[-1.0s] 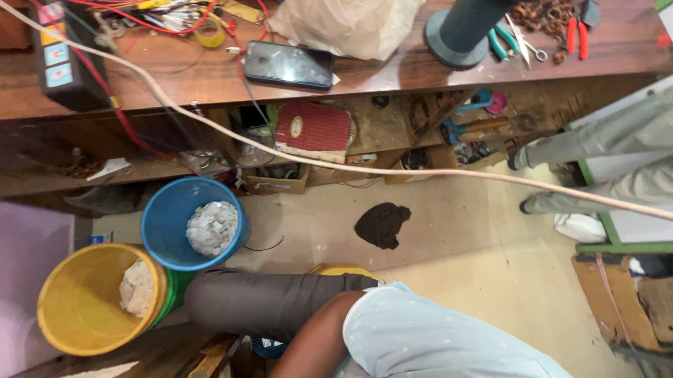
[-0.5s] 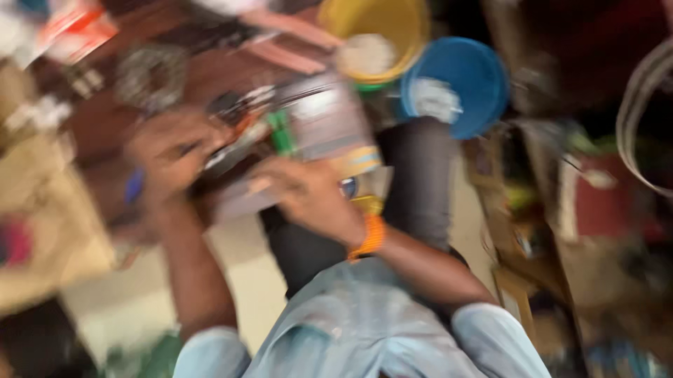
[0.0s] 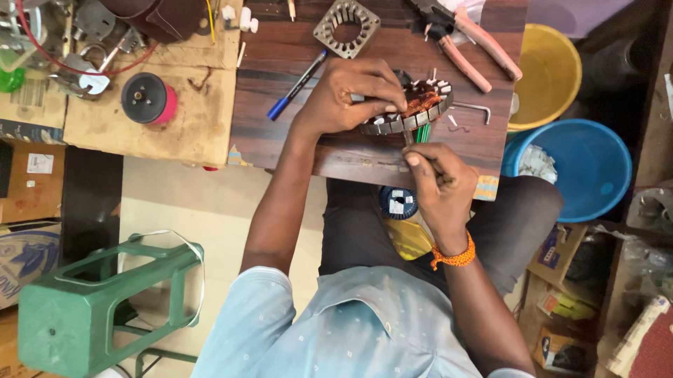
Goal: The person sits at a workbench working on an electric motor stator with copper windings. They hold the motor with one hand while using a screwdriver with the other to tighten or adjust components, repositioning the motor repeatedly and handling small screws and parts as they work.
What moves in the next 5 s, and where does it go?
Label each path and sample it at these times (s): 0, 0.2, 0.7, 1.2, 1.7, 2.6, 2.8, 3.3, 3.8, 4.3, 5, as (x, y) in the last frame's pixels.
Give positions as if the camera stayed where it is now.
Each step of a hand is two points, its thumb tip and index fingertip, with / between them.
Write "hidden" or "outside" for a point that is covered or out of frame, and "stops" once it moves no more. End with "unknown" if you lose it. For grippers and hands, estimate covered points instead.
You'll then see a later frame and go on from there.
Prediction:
motor stator with copper windings: (410, 108) (410, 105) (417, 103) (414, 103) (397, 100) (427, 94) (424, 96) (427, 97) (432, 96) stops
thin metal rod tool: (408, 141) (405, 140) (447, 151) (450, 113) (421, 85) (430, 112) (433, 117) (422, 130) (486, 101) (465, 83) (453, 62)
left hand: (391, 110)/(402, 103) (395, 108)/(402, 100) (430, 132)/(406, 102) (422, 129)/(411, 95) (412, 124)/(398, 97) (419, 93)/(427, 84) (422, 93)/(429, 86) (428, 103)/(428, 89) (441, 122)/(437, 91) (442, 120)/(436, 90) (442, 80)/(453, 61)
right hand: (410, 156)/(409, 154) (407, 156)/(406, 154) (438, 140)/(438, 133) (447, 118)/(451, 111) (424, 84)/(430, 79) (432, 117)/(458, 120) (434, 123)/(446, 125) (433, 137)/(434, 135) (486, 115)/(490, 112) (469, 81)/(473, 77) (451, 56)/(474, 58)

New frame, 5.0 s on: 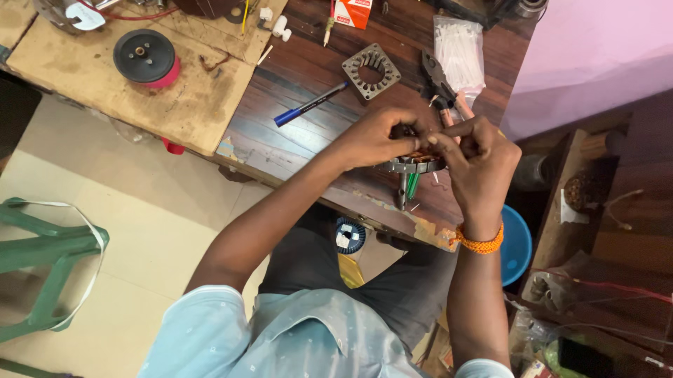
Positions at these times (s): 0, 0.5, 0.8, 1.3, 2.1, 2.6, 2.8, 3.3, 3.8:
thin metal rod tool: (436, 134) (421, 161) (416, 177) (434, 193) (428, 156) (426, 131) (420, 153) (391, 184) (423, 172)
left hand: (423, 145)/(435, 133) (415, 148)/(423, 139) (410, 152)/(422, 146) (427, 181)/(428, 148) (404, 179)/(417, 151) (422, 153)/(421, 131) (412, 154)/(418, 146) (403, 175)/(414, 154) (410, 182)/(419, 158)
right hand: (436, 129)/(453, 137) (424, 167)/(435, 168) (415, 181)/(423, 184) (429, 190)/(433, 190) (433, 160)/(436, 157) (425, 132)/(435, 131) (417, 157)/(426, 155) (394, 191)/(401, 193) (432, 177)/(438, 177)

